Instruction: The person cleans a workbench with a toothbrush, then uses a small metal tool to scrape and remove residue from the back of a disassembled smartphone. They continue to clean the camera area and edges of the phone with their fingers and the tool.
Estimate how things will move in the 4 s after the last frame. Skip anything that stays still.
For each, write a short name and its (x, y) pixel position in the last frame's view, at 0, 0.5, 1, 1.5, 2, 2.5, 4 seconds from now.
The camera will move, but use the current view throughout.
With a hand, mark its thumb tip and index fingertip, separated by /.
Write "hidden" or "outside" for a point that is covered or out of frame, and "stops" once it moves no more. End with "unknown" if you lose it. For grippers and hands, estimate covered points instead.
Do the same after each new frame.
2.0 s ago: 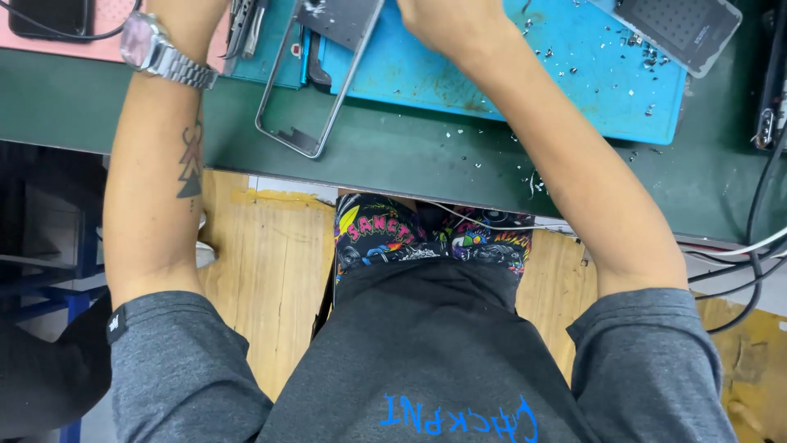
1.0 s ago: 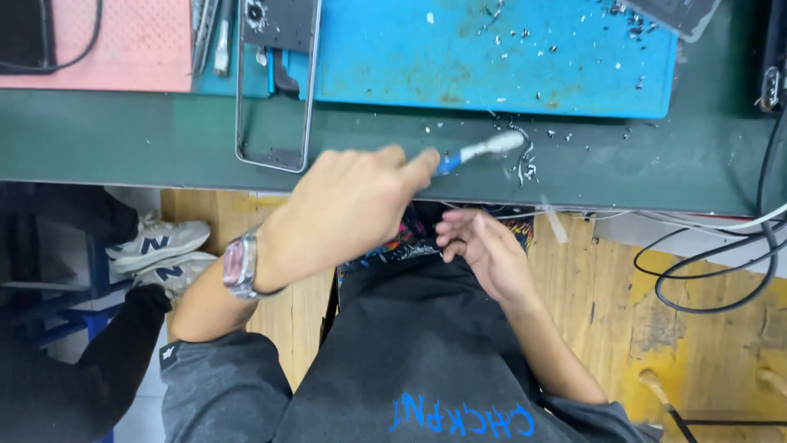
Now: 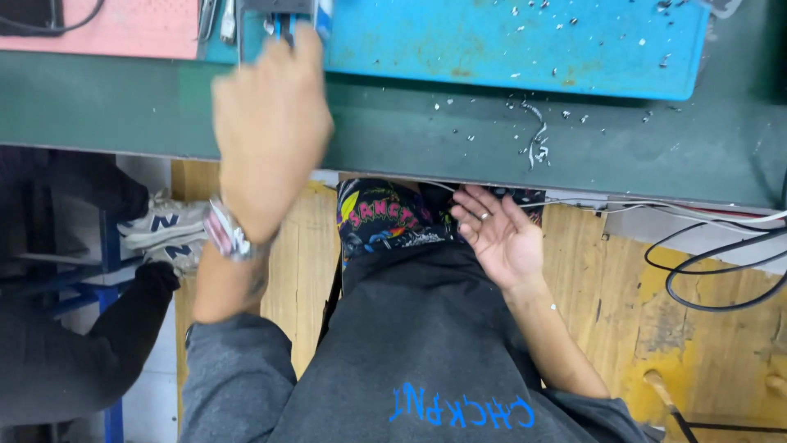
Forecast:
blue and white toothbrush: (322, 22) (399, 181) (417, 140) (498, 244) (530, 183) (543, 156) (564, 133)
left hand: (312, 96)/(332, 60) (349, 214)/(365, 173) (396, 181)/(406, 136) (451, 241)/(473, 206) (480, 197)/(501, 161) (482, 162)/(504, 139) (523, 142)/(540, 110)
right hand: (502, 198)/(468, 189) (528, 198)/(531, 197) (553, 210)/(524, 207) (537, 211)/(513, 208) (528, 210)/(508, 197) (572, 209)/(544, 192) (620, 220)/(605, 199)

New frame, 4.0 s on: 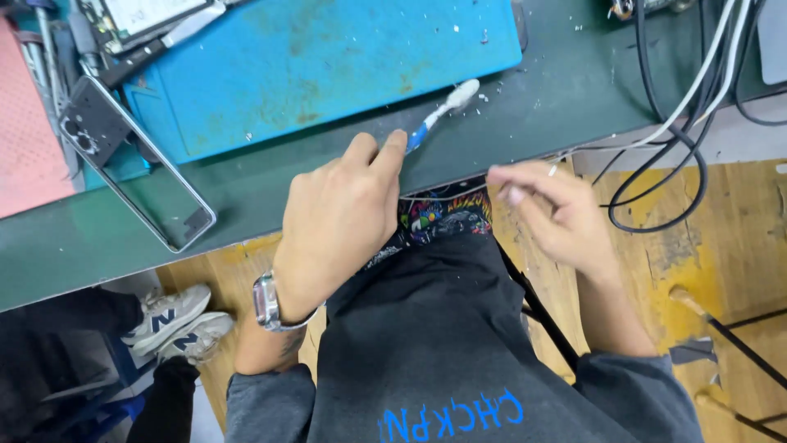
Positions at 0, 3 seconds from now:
left hand: (383, 160)/(386, 126) (317, 48)/(336, 4)

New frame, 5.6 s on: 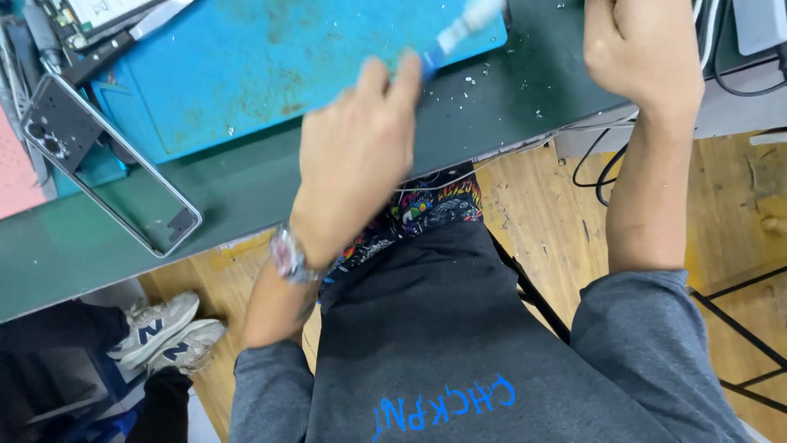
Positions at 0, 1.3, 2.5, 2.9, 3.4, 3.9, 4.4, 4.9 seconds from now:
blue and white toothbrush: (427, 63) (514, 159) (446, 193) (422, 187) (369, 201) (201, 86) outside outside
phone back frame with camera lenses: (111, 165) (111, 165) (111, 165) (111, 165) (111, 165) (111, 165) (115, 164) (284, 67)
left hand: (405, 108)/(411, 69) (478, 175)/(489, 155) (416, 204)/(416, 172) (412, 213)/(419, 195) (335, 226)/(349, 194) (169, 105)/(168, 98) outside (87, 74)/(80, 42)
right hand: outside/(637, 12) (665, 121)/(648, 119) (618, 188)/(622, 176) (561, 400)/(500, 368) (470, 299)/(448, 275) (413, 255)/(389, 236) (160, 196)/(180, 155) (309, 26)/(292, 17)

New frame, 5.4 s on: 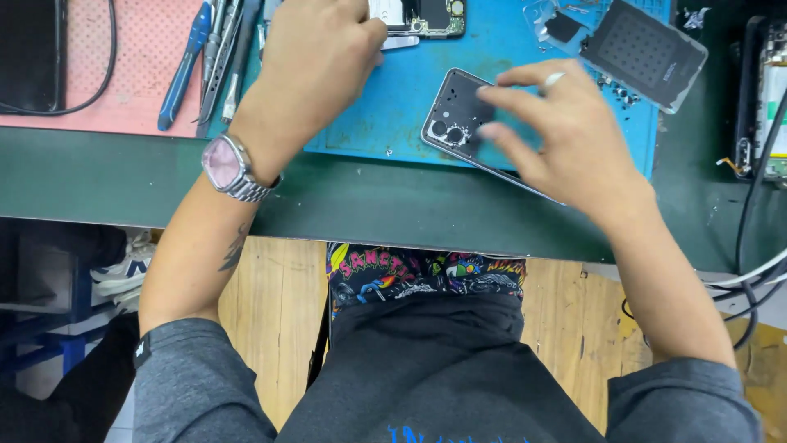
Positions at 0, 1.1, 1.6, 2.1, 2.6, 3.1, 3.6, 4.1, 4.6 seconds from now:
phone back frame with camera lenses: (516, 138) (520, 120) stops
black-handled metal scraper: (369, 43) (384, 67) (388, 70) (391, 70) (388, 75) (388, 72) (376, 83) (354, 120) (385, 84)
left hand: (367, 36)/(352, 49) (438, 104)/(410, 108) (441, 103)/(410, 118) (442, 102)/(411, 115) (444, 115)/(420, 125) (442, 111)/(413, 122) (434, 121)/(418, 132) (418, 128)/(406, 128) (429, 94)/(411, 111)
right hand: (485, 132)/(489, 92) (450, 163)/(459, 118) stops

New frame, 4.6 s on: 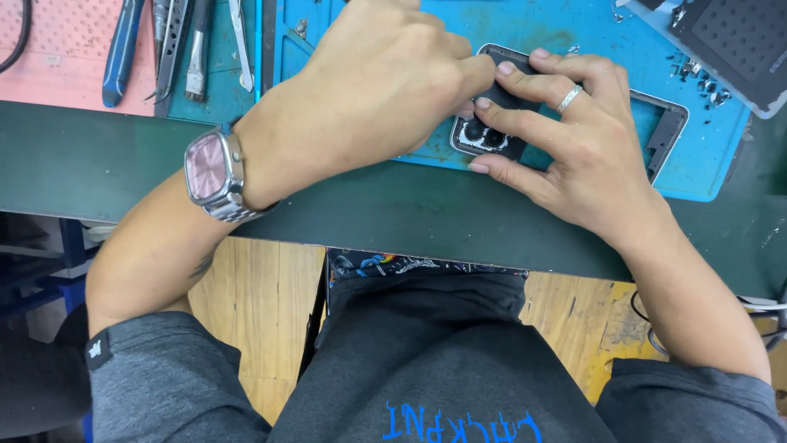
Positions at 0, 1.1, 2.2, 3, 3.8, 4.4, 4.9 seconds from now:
black-handled metal scraper: (400, 55) (399, 67) (381, 70) (383, 78) (358, 100) (296, 96) (393, 84)
left hand: (456, 71)/(431, 97) (450, 107)/(435, 116) (438, 116)/(441, 124) (426, 109)/(427, 125) (447, 127)/(440, 128) (381, 82)/(384, 113) (451, 107)/(442, 116)
right hand: (474, 164)/(486, 110) (473, 168)/(486, 114) (468, 166)/(484, 114) (469, 167)/(484, 112) (466, 164)/(480, 114) (463, 148)/(460, 121) (456, 116)/(461, 143)

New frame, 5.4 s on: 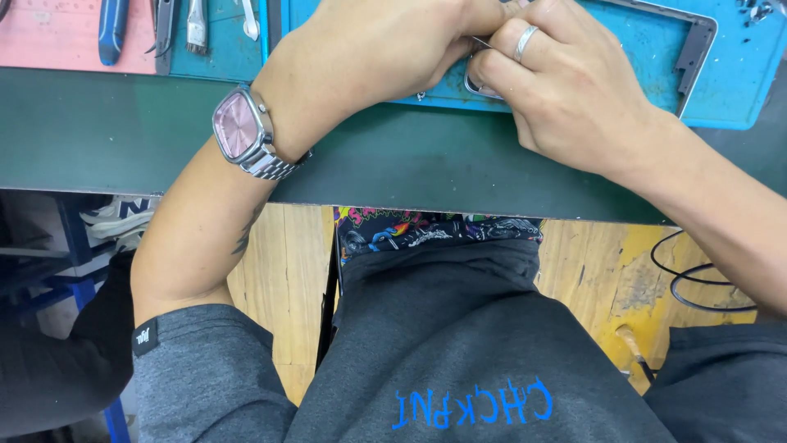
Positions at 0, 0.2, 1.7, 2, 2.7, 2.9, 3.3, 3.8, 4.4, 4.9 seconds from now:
black-handled metal scraper: (418, 15) (418, 14) (408, 12) (398, 15) (378, 20) (368, 22) (363, 25) (361, 36) (377, 67) (374, 62)
left hand: (465, 31)/(463, 42) (484, 30)/(477, 40) (488, 25)/(510, 6) unknown
right hand: (502, 48)/(493, 71) (509, 50)/(497, 73) (456, 92)/(460, 97) (426, 91)/(431, 85) (606, 279)/(612, 282) (616, 284)/(627, 294) (605, 274)/(607, 280) (598, 287)/(613, 271) (507, 107)/(522, 25) (504, 106)/(505, 39)

